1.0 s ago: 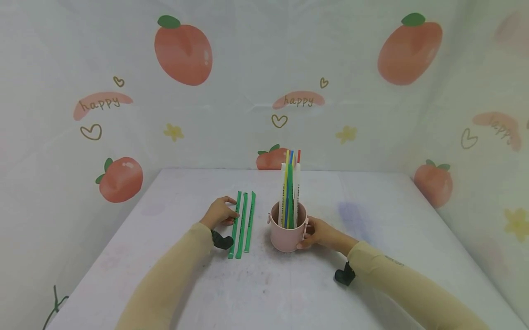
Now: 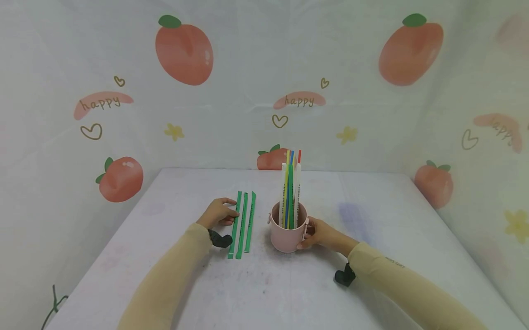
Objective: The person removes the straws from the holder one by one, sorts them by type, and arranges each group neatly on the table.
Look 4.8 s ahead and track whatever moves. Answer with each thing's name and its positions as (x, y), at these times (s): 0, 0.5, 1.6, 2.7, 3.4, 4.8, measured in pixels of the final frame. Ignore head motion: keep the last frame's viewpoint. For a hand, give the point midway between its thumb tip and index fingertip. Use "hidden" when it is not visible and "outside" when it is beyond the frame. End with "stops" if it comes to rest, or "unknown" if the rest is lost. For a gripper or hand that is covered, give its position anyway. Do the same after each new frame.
left hand: (234, 210) (232, 210) (255, 187) (286, 194) stops

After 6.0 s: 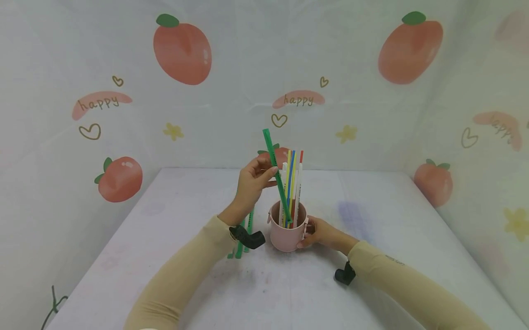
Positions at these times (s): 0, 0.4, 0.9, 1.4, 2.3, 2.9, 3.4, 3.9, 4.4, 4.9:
green wrapped straw: (278, 176) (265, 160) (250, 159) (241, 176) (230, 208) (228, 219) stops
left hand: (273, 167) (259, 148) (243, 146) (235, 161) (227, 194) (226, 206) stops

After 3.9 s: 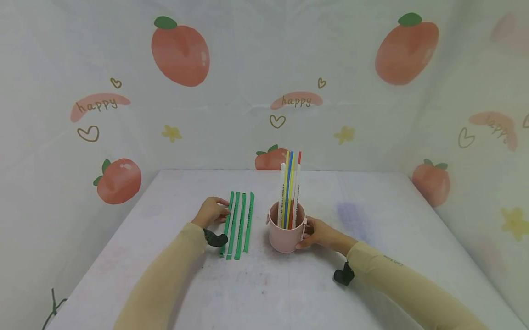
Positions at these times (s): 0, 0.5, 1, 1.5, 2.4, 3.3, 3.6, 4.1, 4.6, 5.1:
left hand: (226, 210) (226, 210) (225, 211) (225, 212) (224, 212) (224, 212) (224, 212) (227, 198) (254, 182) (274, 191)

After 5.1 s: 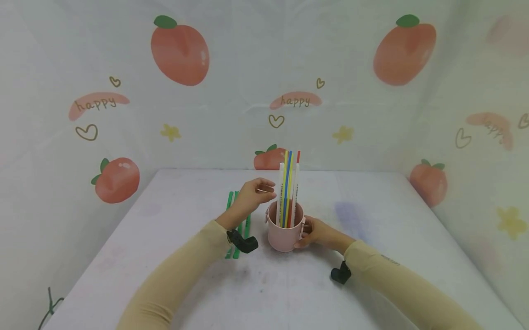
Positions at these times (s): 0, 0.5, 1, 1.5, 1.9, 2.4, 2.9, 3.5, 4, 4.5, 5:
white paper-wrapped straw: (280, 197) (280, 197) (280, 197) (280, 197) (279, 196) (274, 188) (263, 171) (238, 165) (231, 186) (224, 207) (220, 216)
left hand: (273, 190) (278, 195) (278, 197) (279, 197) (278, 196) (272, 185) (259, 163) (233, 155) (225, 173) (221, 193) (217, 205)

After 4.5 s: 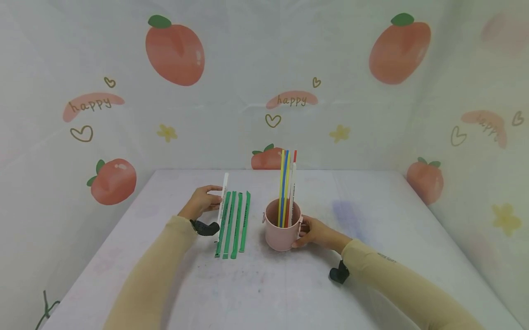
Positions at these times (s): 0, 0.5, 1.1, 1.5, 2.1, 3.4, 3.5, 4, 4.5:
white paper-wrapped straw: (222, 207) (218, 216) (218, 220) stops
left hand: (218, 194) (214, 205) (215, 209) (216, 209) (214, 210) (218, 195) (223, 187) (264, 172) (285, 189)

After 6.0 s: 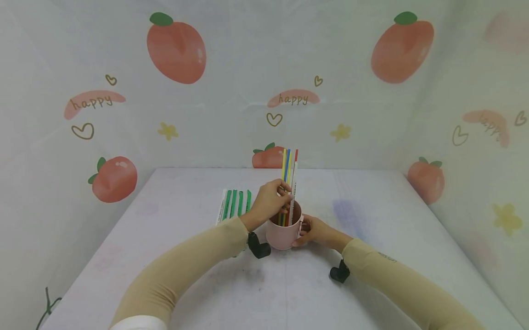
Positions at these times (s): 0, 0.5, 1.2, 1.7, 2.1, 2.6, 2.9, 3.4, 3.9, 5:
white paper-wrapped straw: (293, 196) (293, 196) (285, 188) (258, 163) (236, 160) (221, 179) (214, 195) (211, 213) (212, 217) (213, 217)
left hand: (290, 195) (291, 199) (281, 187) (252, 151) (229, 148) (216, 166) (210, 181) (209, 202) (210, 207) (209, 209)

